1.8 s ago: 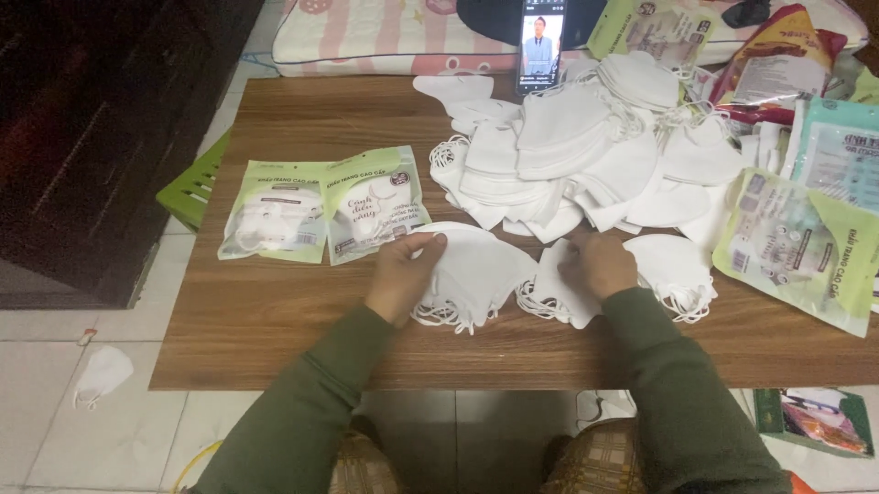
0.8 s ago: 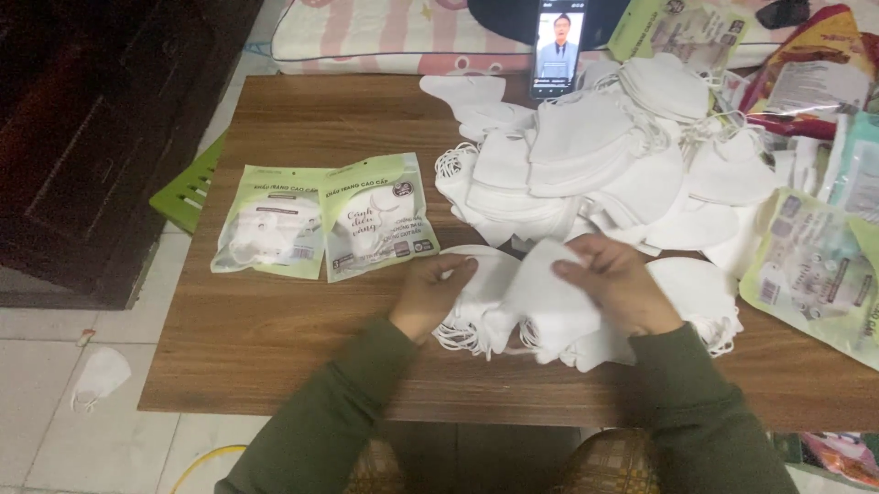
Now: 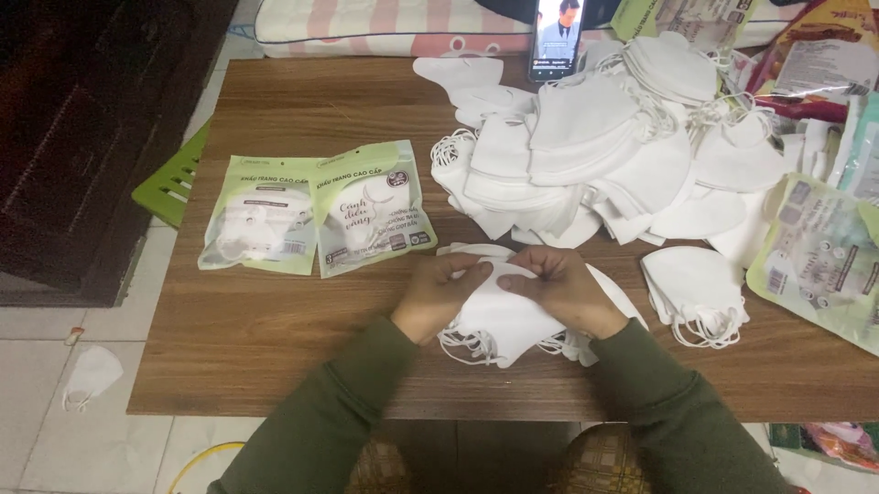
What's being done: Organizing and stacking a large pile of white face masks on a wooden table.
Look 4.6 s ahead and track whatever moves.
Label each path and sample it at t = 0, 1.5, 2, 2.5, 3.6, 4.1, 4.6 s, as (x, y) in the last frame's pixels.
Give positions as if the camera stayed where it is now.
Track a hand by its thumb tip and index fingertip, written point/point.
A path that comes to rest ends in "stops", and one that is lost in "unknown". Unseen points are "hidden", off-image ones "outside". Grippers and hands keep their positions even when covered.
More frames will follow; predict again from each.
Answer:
stack of white face masks: (481, 302) (488, 293) (489, 293) (476, 286) (487, 301) (490, 287) (492, 289)
white face mask: hidden (592, 320) (590, 309) (542, 295) (514, 306) hidden hidden
left hand: (496, 261)/(497, 260) (477, 251)/(479, 252) (473, 251)/(477, 252) (472, 245)/(474, 246) (492, 260)/(494, 260) (483, 245)/(482, 244) (475, 247)/(478, 247)
right hand: (497, 280)/(497, 272) (583, 293)/(594, 277) (590, 276)/(588, 263) (540, 265)/(543, 246) (513, 273)/(514, 264) (592, 297)/(603, 270) (605, 281)/(598, 272)

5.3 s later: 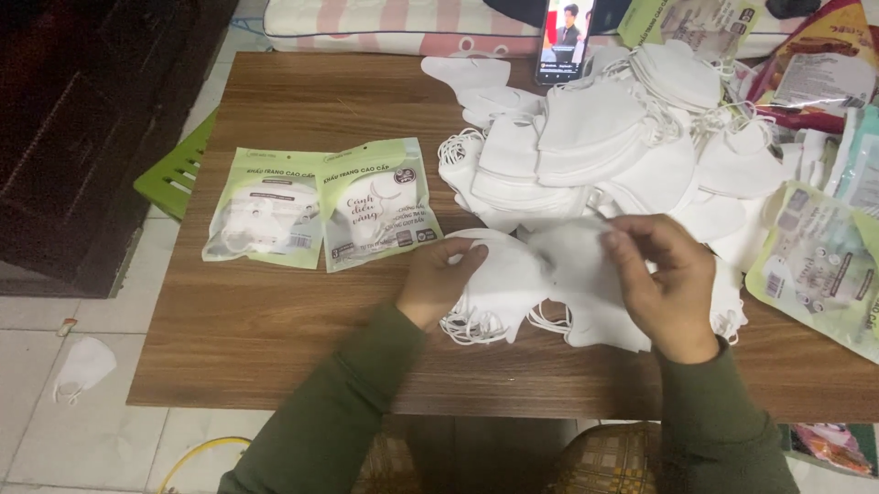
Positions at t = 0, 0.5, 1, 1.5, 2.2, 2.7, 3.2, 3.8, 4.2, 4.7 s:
stack of white face masks: (497, 284) (497, 303) (499, 304) (503, 292) (501, 286) (496, 299) (499, 303) (507, 292) (508, 295) (505, 286)
white face mask: (584, 263) (522, 312) (518, 310) hidden hidden hidden hidden hidden hidden hidden
white face mask: hidden hidden hidden (599, 304) (618, 227) (531, 302) (530, 309) hidden hidden hidden
white face mask: hidden hidden hidden hidden (609, 294) (609, 294) (609, 294) (609, 294) (602, 303) (600, 236)
left hand: (483, 248)/(488, 246) (503, 258)/(509, 259) (510, 263)/(508, 261) (492, 249)/(492, 247) (483, 247)/(491, 247) (508, 261)/(511, 261) (504, 260)/(507, 263) (494, 254)/(492, 251) (494, 256)/(491, 254) (485, 241)/(488, 234)
right hand: (610, 236)/(610, 230) (521, 271)/(522, 265) (522, 268)/(521, 261) (596, 300)/(604, 274) (645, 222)/(652, 215) (525, 276)/(528, 272) (517, 283)/(523, 280) (608, 283)/(611, 265) (603, 293)/(611, 266) (637, 220)/(647, 215)

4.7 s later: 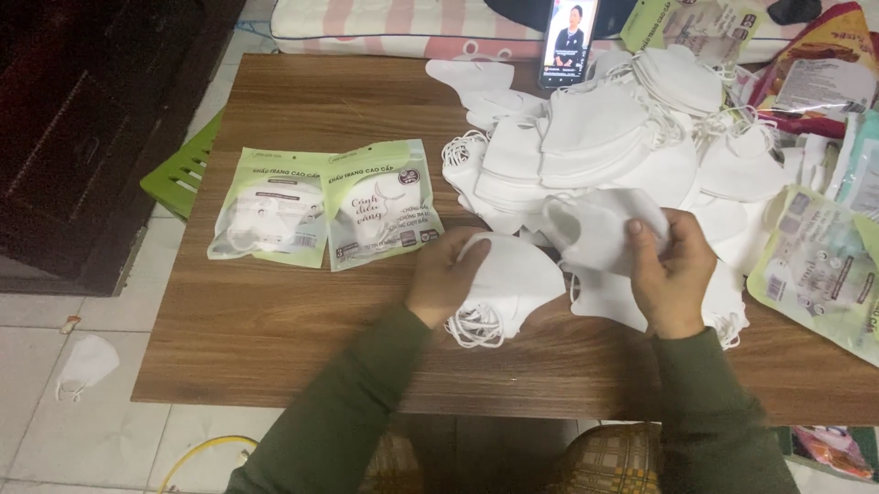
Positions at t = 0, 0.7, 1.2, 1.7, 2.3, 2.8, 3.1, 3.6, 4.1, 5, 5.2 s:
stack of white face masks: (508, 285) (514, 299) (512, 295) (514, 302) (512, 286) (513, 288) (505, 286) (512, 300) (478, 241) (495, 263) (502, 270)
white face mask: (604, 231) (529, 296) hidden hidden hidden hidden hidden hidden hidden hidden hidden
white face mask: (607, 295) (607, 295) (607, 295) (607, 295) (607, 295) (596, 299) (579, 271) (530, 318) hidden hidden hidden
bundle of white face masks: hidden hidden hidden hidden hidden hidden hidden hidden (484, 306) (591, 303) (598, 314)
left hand: (489, 241)/(491, 234) (511, 257)/(513, 247) (504, 254)/(507, 237) (507, 278)/(523, 270) (491, 258)/(505, 247) (494, 261)/(510, 252) (482, 255)/(499, 246) (510, 252)/(507, 264) (433, 205)/(435, 204) (483, 225)/(482, 226) (492, 234)/(489, 238)
right hand: (639, 221)/(649, 217) (519, 277)/(521, 280) (516, 283)/(538, 234) (513, 281)/(517, 275) (603, 282)/(622, 254) (601, 285)/(614, 268) (597, 252)/(625, 226) (530, 289)/(529, 278) (543, 243)/(539, 238) (588, 284)/(589, 266) (588, 293)/(599, 255)

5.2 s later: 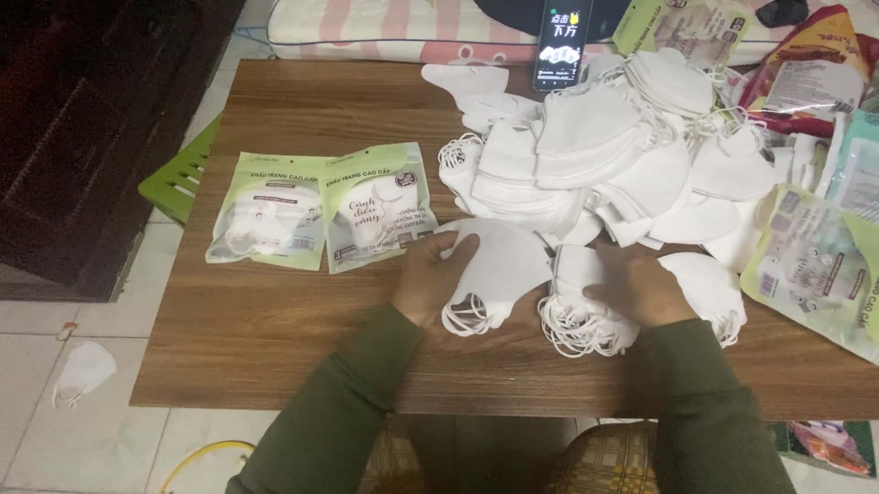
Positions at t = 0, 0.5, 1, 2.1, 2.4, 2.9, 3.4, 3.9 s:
stack of white face masks: (497, 269) (494, 270) (486, 276) (505, 280) (505, 280) (503, 278) (490, 277) (500, 299)
white face mask: hidden (586, 281) (534, 282) hidden hidden hidden hidden hidden
white face mask: hidden hidden hidden hidden hidden (584, 284) (536, 300) (522, 305)
left hand: (488, 233)/(484, 238) (486, 236)/(482, 238) (493, 244)/(484, 246) (487, 253)/(489, 256) (492, 251)/(487, 253) (487, 249)/(483, 250) (488, 238)/(479, 239) (512, 267)/(504, 264)
right hand: (583, 292)/(593, 254) (607, 266)/(602, 251) (550, 263)/(545, 254) (577, 294)/(588, 251) (579, 294)/(598, 246) (602, 267)/(600, 256) (548, 264)/(541, 255) (532, 263)/(527, 258)

